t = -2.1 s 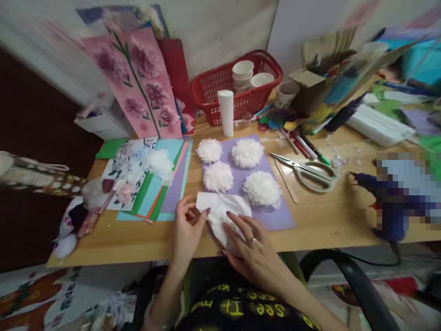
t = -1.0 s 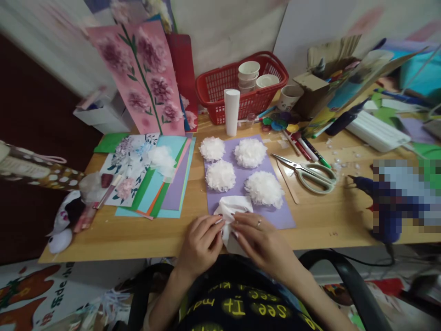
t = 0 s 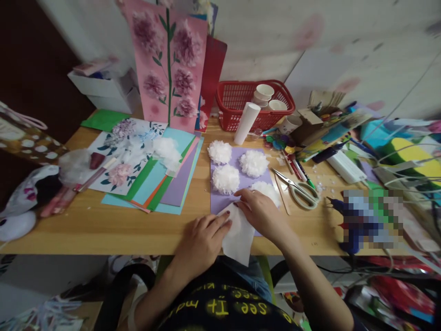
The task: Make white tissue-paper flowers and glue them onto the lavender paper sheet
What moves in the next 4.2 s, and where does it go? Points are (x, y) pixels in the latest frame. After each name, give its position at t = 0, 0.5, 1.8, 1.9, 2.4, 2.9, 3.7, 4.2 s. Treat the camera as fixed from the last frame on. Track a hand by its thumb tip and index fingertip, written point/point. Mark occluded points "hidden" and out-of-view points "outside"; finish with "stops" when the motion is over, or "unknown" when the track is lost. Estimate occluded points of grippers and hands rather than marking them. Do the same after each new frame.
white tissue sheet: (238, 234) (235, 239) (235, 239) (232, 237) (232, 237) (232, 238) (226, 236) (228, 235)
left hand: (218, 235)/(232, 223) (220, 234)/(232, 223) (216, 234)/(236, 228) (217, 234)/(235, 229) (220, 234)/(234, 230) (224, 235)/(231, 231) (213, 244)/(217, 248) (217, 240)/(220, 243)
right hand: (240, 201)/(235, 197) (235, 213)/(232, 219) (245, 221)/(247, 225) (240, 218)/(243, 222) (243, 210)/(239, 217) (248, 238)/(234, 226) (244, 242)/(226, 228) (242, 243)/(227, 231)

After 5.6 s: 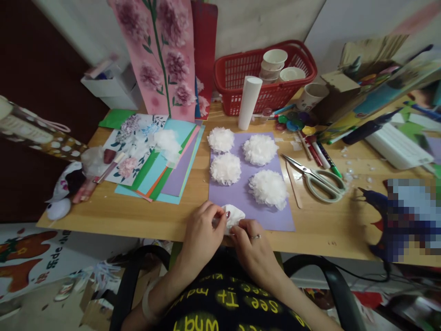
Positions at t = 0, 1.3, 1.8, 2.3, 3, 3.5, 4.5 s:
white tissue sheet: (232, 217) (225, 220) (221, 222) (227, 218) (223, 225) (223, 221) (232, 222)
left hand: (221, 215)/(224, 223) (217, 208)/(216, 209) (207, 218)/(209, 226) (221, 221)/(226, 221) (210, 236)/(209, 200) (214, 236)/(213, 209) (231, 215)/(233, 219)
right hand: (238, 233)/(230, 232) (238, 233)/(227, 219) (232, 237)/(227, 221) (233, 237)/(226, 221) (231, 236)/(226, 219) (233, 233)/(226, 220) (240, 236)/(235, 224)

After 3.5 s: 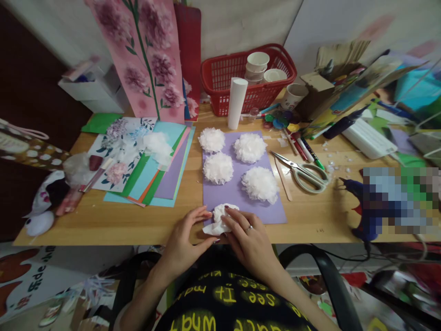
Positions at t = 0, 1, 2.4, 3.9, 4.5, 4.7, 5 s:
white tissue sheet: (219, 220) (228, 220) (239, 206) (213, 212) (214, 209) (216, 209) (219, 208)
left hand: (212, 235)/(209, 209) (227, 213)/(228, 217) (235, 194)/(234, 187) (225, 189)/(221, 192) (219, 222)/(215, 200) (221, 225)/(228, 195) (224, 210)/(228, 187)
right hand: (229, 230)/(222, 218) (237, 232)/(231, 221) (248, 207)/(240, 199) (226, 215)/(216, 212) (227, 218)/(221, 215) (230, 221)/(221, 218) (235, 216)/(227, 214)

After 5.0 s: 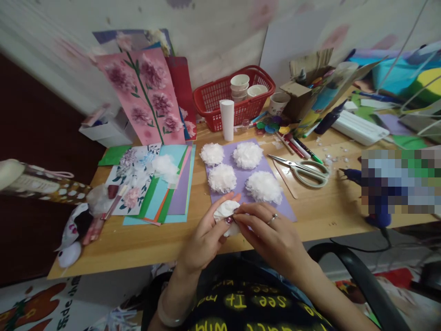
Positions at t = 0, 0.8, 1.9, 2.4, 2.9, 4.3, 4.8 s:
white tissue sheet: (227, 215) (230, 215) (242, 200) (224, 217) (233, 210) (261, 209) (270, 206)
left hand: (231, 216)/(233, 195) (232, 214)/(232, 199) (235, 205)/(237, 198) (223, 184)/(238, 183) (226, 193)/(240, 171) (255, 217)/(269, 215) (270, 230)/(275, 212)
right hand: (242, 220)/(235, 219) (241, 227)/(241, 233) (244, 209)/(240, 202) (225, 242)/(217, 208) (233, 227)/(237, 177) (258, 183)/(235, 185) (278, 178)/(249, 176)

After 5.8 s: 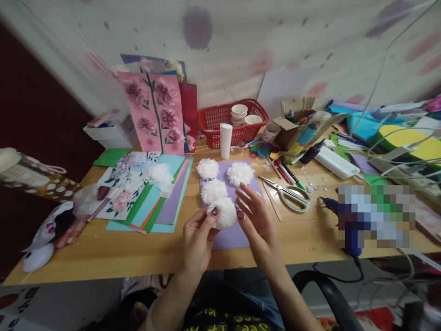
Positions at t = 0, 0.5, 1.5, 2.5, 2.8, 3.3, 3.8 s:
white tissue sheet: (223, 213) (219, 219) (224, 231) (227, 230) (226, 228) (223, 221) (223, 220)
left hand: (221, 208)/(222, 205) (225, 222)/(219, 202) (227, 224)/(221, 218) (226, 223)/(220, 218) (227, 223)/(222, 212) (223, 215)/(218, 207) (220, 216)/(218, 204)
right hand: (241, 214)/(243, 189) (227, 219)/(227, 211) (233, 224)/(232, 218) (238, 228)/(239, 225) (234, 223)/(235, 226) (229, 219)/(232, 221) (231, 221)/(237, 216)

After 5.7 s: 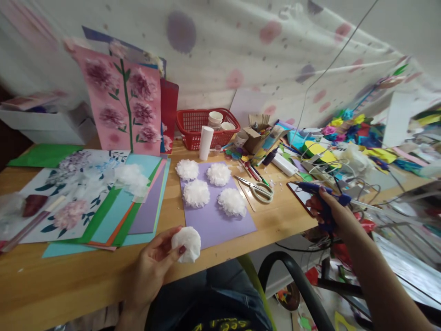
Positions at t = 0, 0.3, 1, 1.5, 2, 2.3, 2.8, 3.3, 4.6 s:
white tissue sheet: (187, 245) (178, 243) (194, 280) stops
blue hot glue gun: (325, 200) (296, 206) (228, 220) stops
left hand: (185, 245)/(178, 230) (176, 242)/(169, 227) (192, 281)/(196, 260) (193, 280)/(202, 259) stops

